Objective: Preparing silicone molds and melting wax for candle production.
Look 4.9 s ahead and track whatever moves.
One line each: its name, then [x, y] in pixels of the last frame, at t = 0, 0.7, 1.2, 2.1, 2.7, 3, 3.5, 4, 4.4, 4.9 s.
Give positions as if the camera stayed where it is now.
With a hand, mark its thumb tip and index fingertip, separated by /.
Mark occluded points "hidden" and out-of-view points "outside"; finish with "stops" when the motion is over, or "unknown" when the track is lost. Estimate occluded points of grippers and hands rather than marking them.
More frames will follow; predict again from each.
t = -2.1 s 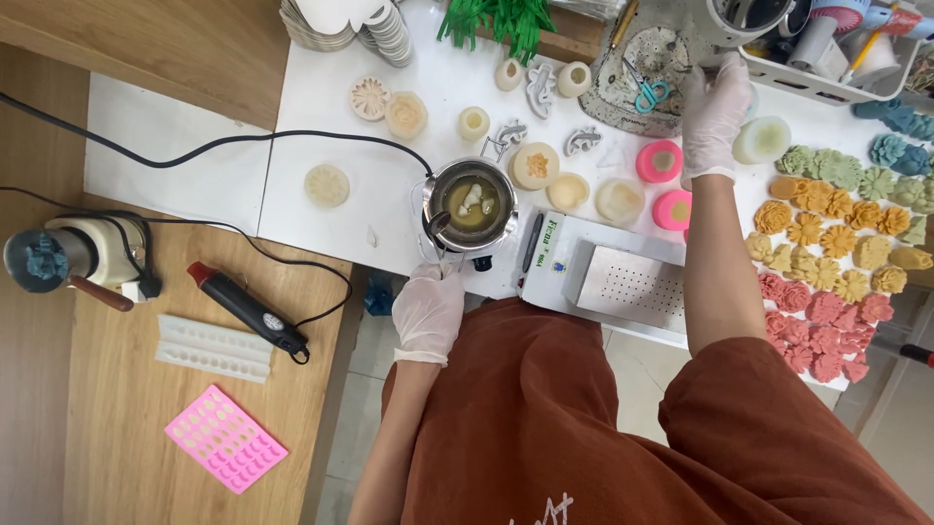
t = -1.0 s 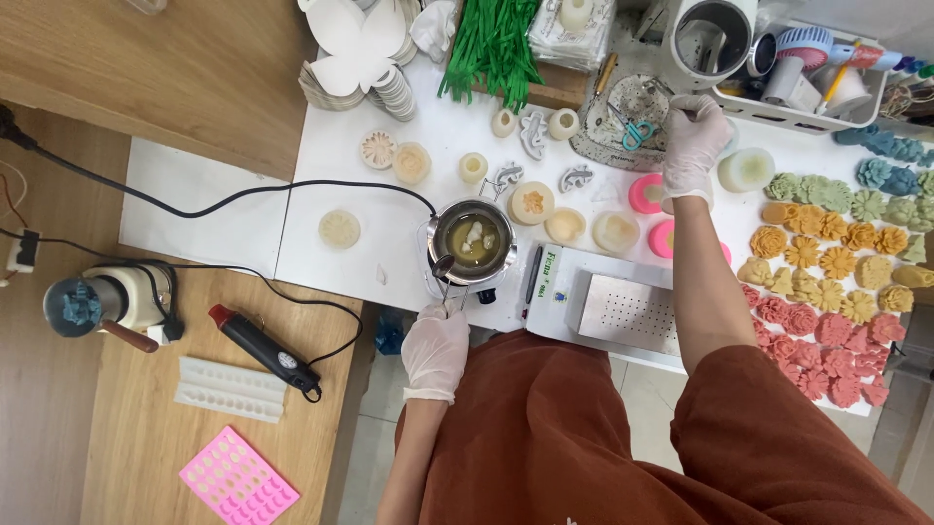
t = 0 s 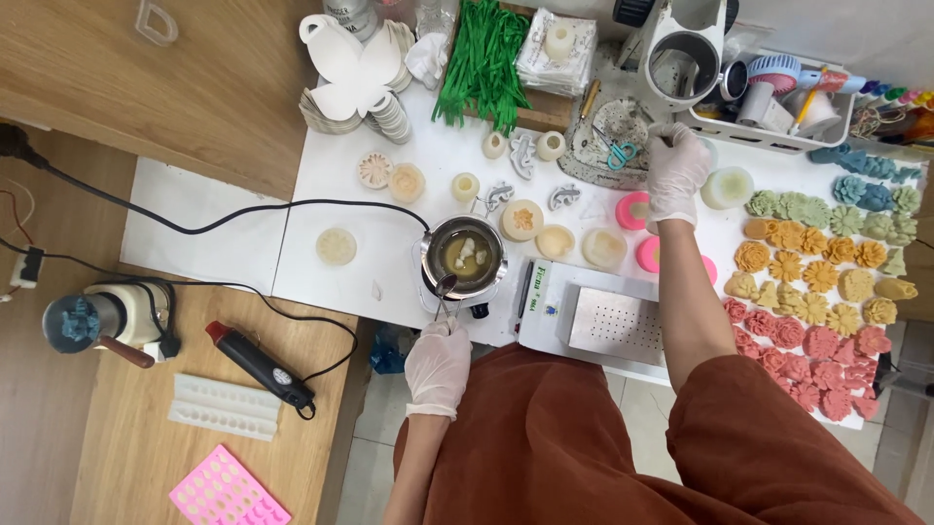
steel melting pot with wire handle: [464, 258] [463, 239] [467, 240] [438, 220] stops
metal stirring spoon: [444, 290] [443, 277] [448, 280] [459, 265] [484, 199] stops
metal tweezers: [657, 134] [665, 123] [663, 127] [647, 112] [619, 69] [618, 71] [630, 61] [621, 35] [625, 45] [618, 7]
wooden tray holding green ribbons, bags and a mold: [518, 66] [518, 66] [518, 66] [518, 66] [518, 66] outside outside outside outside outside
left hand: [455, 319]/[458, 339] [452, 309]/[453, 317] [457, 312]/[460, 326] [456, 281]/[487, 301] [417, 43]/[433, 62] [435, 25]/[437, 37] [410, 31]/[416, 36] [423, 40]/[430, 43] [450, 68]/[458, 70] [444, 71]/[449, 75]
right hand: [653, 138]/[655, 131] [657, 125]/[662, 122] [657, 128]/[665, 121] [642, 112]/[648, 102] [611, 66]/[611, 55] [608, 66]/[605, 57] [618, 51]/[614, 45] [612, 36]/[611, 28] [623, 51]/[645, 36] [618, 9]/outside

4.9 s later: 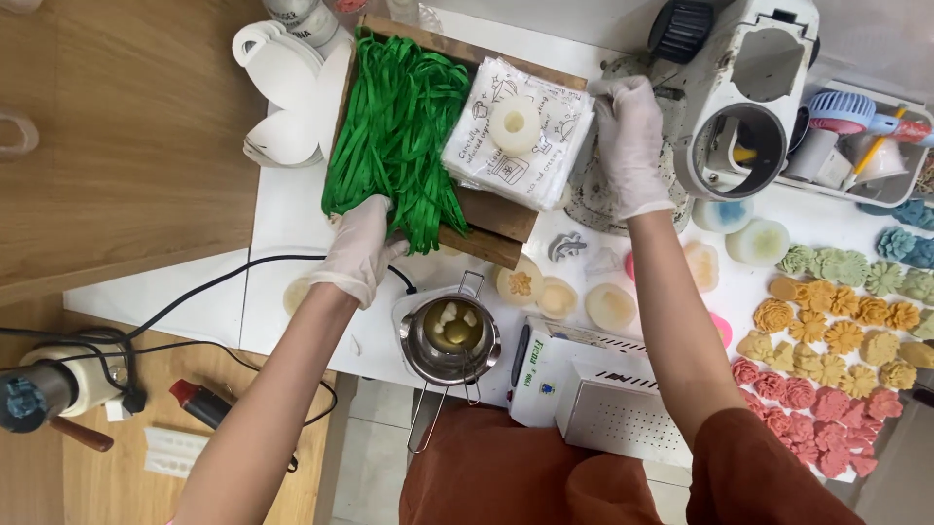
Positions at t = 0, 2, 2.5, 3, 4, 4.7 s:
metal tweezers: [600, 96] hidden [603, 78] [609, 159] [616, 163] [609, 159]
wooden tray holding green ribbons, bags and a mold: [452, 140] [331, 127] [327, 137] [408, 70] [391, 56] [400, 62]
left hand: [387, 202]/[395, 197] [279, 199]/[289, 200] [280, 207]/[292, 209] [368, 111]/[380, 112] [359, 107]/[370, 104] [369, 104]/[375, 106]

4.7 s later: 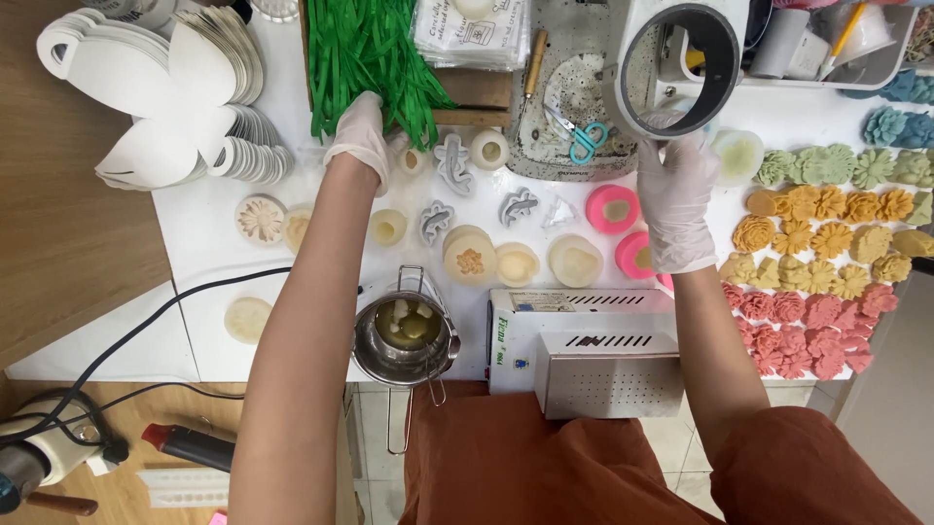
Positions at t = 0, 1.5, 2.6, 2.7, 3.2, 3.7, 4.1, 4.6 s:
steel melting pot with wire handle: [404, 337] [404, 337] [388, 350] [381, 360] outside stops
metal stirring spoon: [433, 381] hidden [432, 305] [432, 303] [388, 310] [357, 341] [342, 309] [329, 313]
metal tweezers: [661, 152] [719, 143] [496, 317] [496, 317] [470, 317] [450, 318] [428, 321] [432, 316]
wooden tray holding green ribbons, bags and a mold: [413, 47] [426, 84] stops
left hand: [375, 96]/[381, 98] [510, 213]/[512, 191] [488, 323]/[474, 296] [472, 310]/[469, 300] [410, 299]/[396, 278] [367, 314]/[350, 282] [370, 296]/[374, 277] [338, 293]/[343, 282]
right hand: [640, 135]/[653, 119] [716, 149]/[728, 135] [499, 335]/[488, 312] [499, 331]/[489, 310] [480, 329]/[460, 312] [465, 328]/[440, 309] [438, 336]/[410, 316] [444, 331]/[414, 311]

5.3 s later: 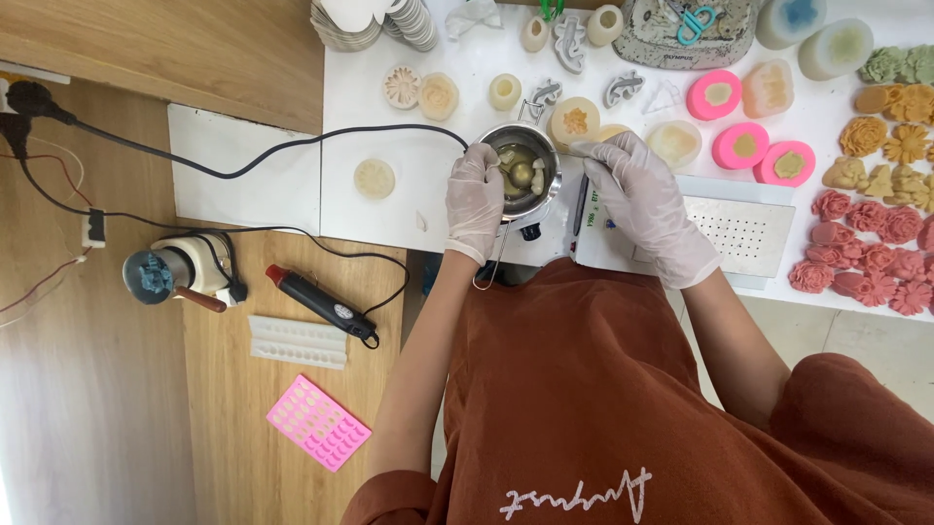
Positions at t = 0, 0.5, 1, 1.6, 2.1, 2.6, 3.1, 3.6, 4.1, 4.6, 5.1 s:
metal stirring spoon: [509, 171] [516, 182] [501, 174] [494, 167] [501, 166] [506, 158] [510, 159] [507, 155] [496, 172] [493, 192] [485, 198]
metal tweezers: [587, 155] [580, 168] [578, 167] [578, 168] [588, 164] [589, 157] [586, 152] [581, 149] [578, 158] [598, 144] [702, 16]
left hand: [490, 168]/[494, 159] [512, 175]/[516, 161] [486, 172]/[495, 162] [466, 160]/[466, 158] [462, 163]/[463, 159] [463, 165]/[464, 160] [471, 163]/[470, 162] [469, 161]/[467, 159] [485, 198]/[494, 184] [474, 200]/[476, 193] [458, 207]/[453, 202]
right hand: [588, 171]/[576, 150] [582, 183]/[573, 163] [586, 184]/[574, 163] [586, 185]/[579, 165] [590, 164]/[584, 153] [604, 147]/[593, 148] [600, 141]/[594, 141] [594, 137]/[589, 138] [582, 155]/[585, 153] [596, 138]/[591, 137] [722, 2]/[716, 9]

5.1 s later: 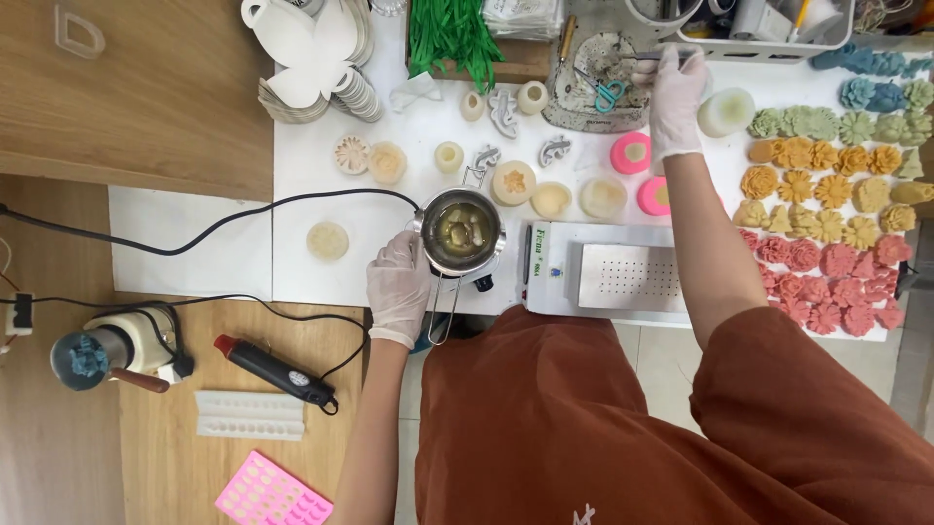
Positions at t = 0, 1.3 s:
steel melting pot with wire handle: [461, 232] [485, 217]
metal stirring spoon: [447, 235] [498, 231]
metal tweezers: [651, 57] [683, 86]
left hand: [419, 245]/[414, 239] [464, 262]/[467, 263]
right hand: [669, 43]/[664, 49] [516, 189]/[518, 149]

